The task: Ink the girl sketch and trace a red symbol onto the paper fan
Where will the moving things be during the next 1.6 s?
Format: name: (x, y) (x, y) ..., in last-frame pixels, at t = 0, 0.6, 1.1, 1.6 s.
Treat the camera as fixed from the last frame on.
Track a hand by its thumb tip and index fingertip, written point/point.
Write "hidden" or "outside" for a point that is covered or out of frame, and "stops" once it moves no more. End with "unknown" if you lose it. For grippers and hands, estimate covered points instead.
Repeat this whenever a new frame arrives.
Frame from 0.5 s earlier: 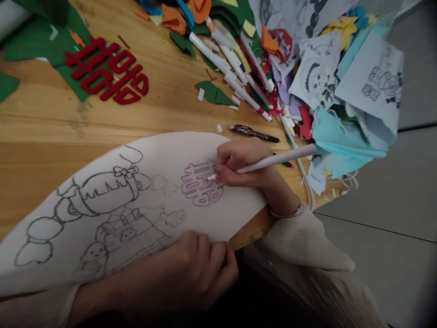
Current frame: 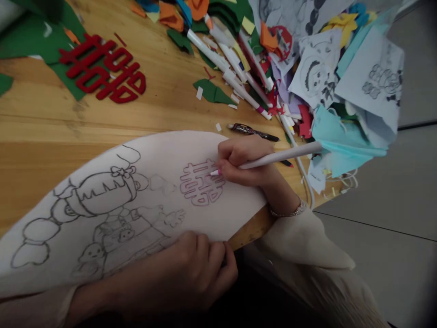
white marker with pink tip: (266, 159) (266, 158) (257, 166) (280, 151)
left hand: (211, 262)/(223, 249) (212, 263)/(222, 249) (215, 270)/(222, 250) (214, 280)/(219, 251)
right hand: (217, 163)/(245, 172) (214, 162)/(241, 171) (204, 173)/(229, 177) (221, 156)/(243, 162)

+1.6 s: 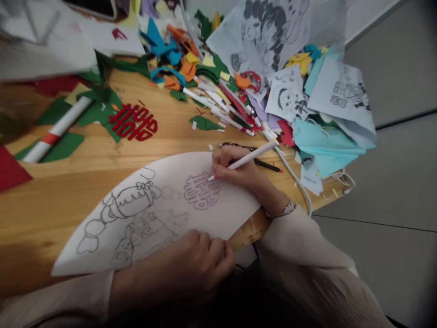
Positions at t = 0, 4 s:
white marker with pink tip: (242, 160) (172, 160)
left hand: (219, 275)/(222, 250) (189, 240)/(201, 225)
right hand: (213, 168)/(230, 171) (260, 129)/(252, 130)

